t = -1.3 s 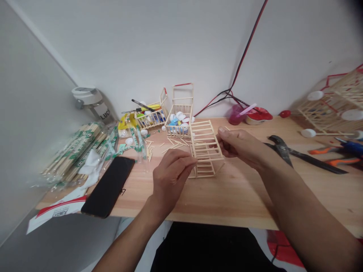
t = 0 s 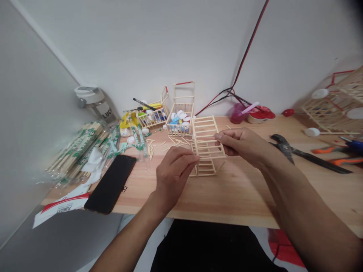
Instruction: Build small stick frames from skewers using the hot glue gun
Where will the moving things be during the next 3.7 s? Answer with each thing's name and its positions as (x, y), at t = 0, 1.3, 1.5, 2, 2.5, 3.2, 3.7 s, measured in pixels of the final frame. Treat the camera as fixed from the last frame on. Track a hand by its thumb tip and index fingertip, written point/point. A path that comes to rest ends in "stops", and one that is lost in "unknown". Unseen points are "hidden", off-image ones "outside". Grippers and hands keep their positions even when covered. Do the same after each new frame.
right hand: (215, 135)/(222, 149) (216, 134)/(225, 149) (215, 134)/(223, 148) (215, 134)/(225, 148) (220, 129)/(226, 150) (226, 128)/(231, 143) (287, 138)/(281, 154)

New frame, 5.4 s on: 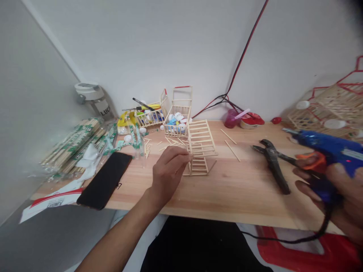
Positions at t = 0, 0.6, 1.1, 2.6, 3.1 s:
blue hot glue gun: (332, 153) (284, 167) (277, 164) stops
right hand: (321, 165)/(312, 160) (280, 181)/(271, 186) (278, 179)/(278, 188) (276, 179)/(282, 189) (276, 179)/(283, 189)

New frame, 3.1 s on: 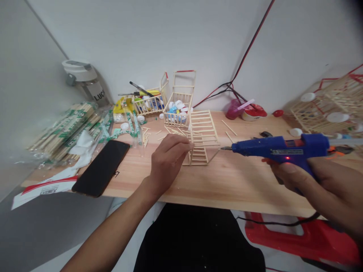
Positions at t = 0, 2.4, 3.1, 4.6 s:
blue hot glue gun: (285, 151) outside stops

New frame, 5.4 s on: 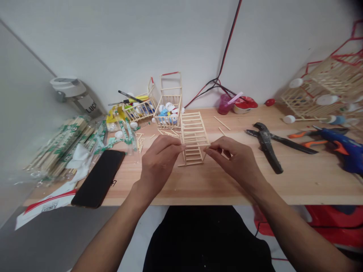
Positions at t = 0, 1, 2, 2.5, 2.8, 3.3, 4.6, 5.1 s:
right hand: (208, 150)/(210, 153) (213, 155)/(207, 144) (215, 154)/(206, 144) stops

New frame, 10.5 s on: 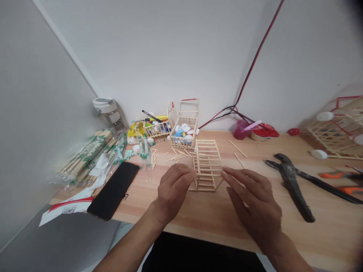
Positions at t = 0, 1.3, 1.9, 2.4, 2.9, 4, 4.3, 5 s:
right hand: (230, 187)/(223, 174) (216, 153)/(221, 167) (215, 153)/(224, 165) stops

